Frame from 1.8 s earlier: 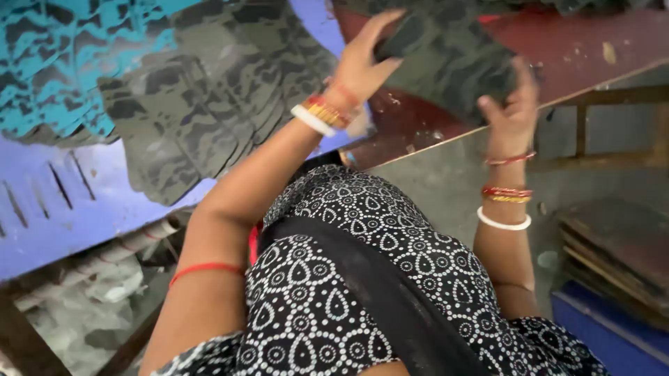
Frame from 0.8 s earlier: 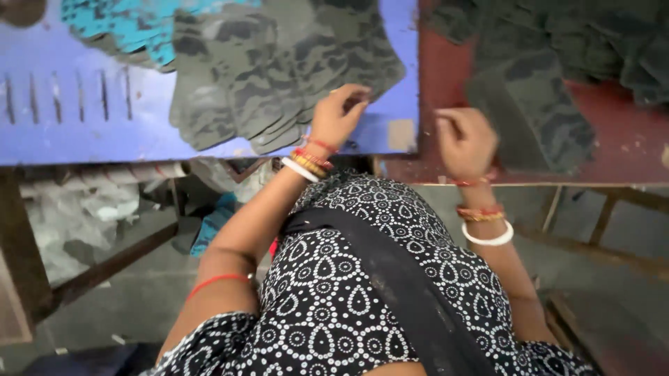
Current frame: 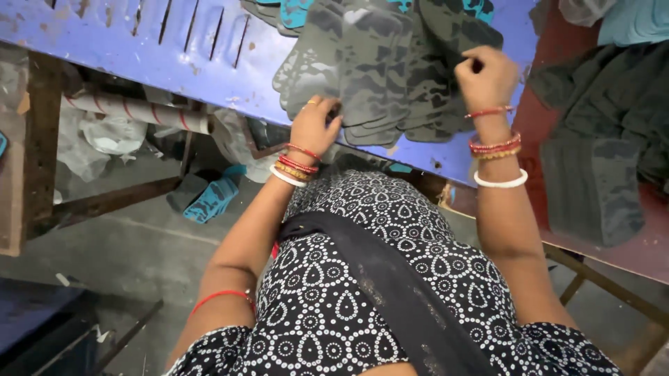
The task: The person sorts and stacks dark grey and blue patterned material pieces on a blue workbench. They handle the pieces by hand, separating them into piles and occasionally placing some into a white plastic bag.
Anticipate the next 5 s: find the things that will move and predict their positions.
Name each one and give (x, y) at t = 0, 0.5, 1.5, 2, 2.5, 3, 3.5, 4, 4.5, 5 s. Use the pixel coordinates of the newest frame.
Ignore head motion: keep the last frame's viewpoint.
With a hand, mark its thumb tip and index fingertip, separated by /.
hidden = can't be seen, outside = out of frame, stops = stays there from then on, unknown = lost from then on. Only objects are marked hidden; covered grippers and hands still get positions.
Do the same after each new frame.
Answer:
small stack of grey camouflage pieces: hidden (343, 76) (299, 87) (250, 101) (316, 90) (308, 94) (305, 92) (341, 89) (294, 102) (339, 84)
grey camouflage piece with black backing: hidden hidden hidden (335, 96) (389, 1) hidden hidden hidden hidden hidden
grey camouflage piece with black backing: hidden hidden hidden hidden hidden (349, 90) (357, 81) outside hidden hidden
left hand: (340, 118)/(337, 104) (348, 99)/(345, 86) (297, 104)/(288, 86) (246, 115)/(239, 94) (306, 110)/(312, 95) (308, 99)/(298, 85) (302, 96)/(296, 84) (337, 99)/(346, 88) (295, 110)/(292, 94) (331, 88)/(331, 73)
right hand: (470, 62)/(467, 52) (355, 138)/(354, 124) (319, 143)/(309, 136) (354, 94)/(347, 81) (430, 25)/(424, 10) (336, 125)/(331, 100) (360, 82)/(363, 75) (464, 7)/outside (356, 133)/(352, 112) (387, 119)/(373, 100)

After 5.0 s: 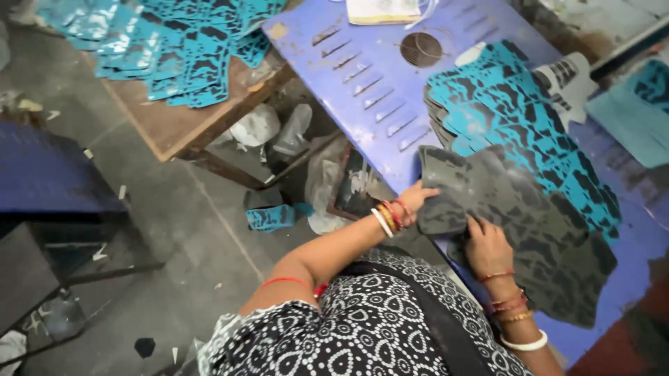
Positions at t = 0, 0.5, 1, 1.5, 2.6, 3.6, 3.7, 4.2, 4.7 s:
small stack of grey camouflage pieces: (444, 191) (445, 185) (437, 184) (433, 181) stops
grey camouflage piece with black backing: (481, 214) (592, 209) hidden hidden hidden hidden hidden hidden hidden
left hand: (438, 189)/(442, 181) (442, 182)/(446, 175) (437, 190)/(441, 175) (430, 183)/(434, 168) (427, 180)/(432, 167) stops
right hand: (471, 235)/(469, 215) (589, 220)/(592, 212) (483, 222)/(484, 210) (493, 217)/(489, 215) (491, 215)/(486, 215) (490, 212)/(485, 211) stops

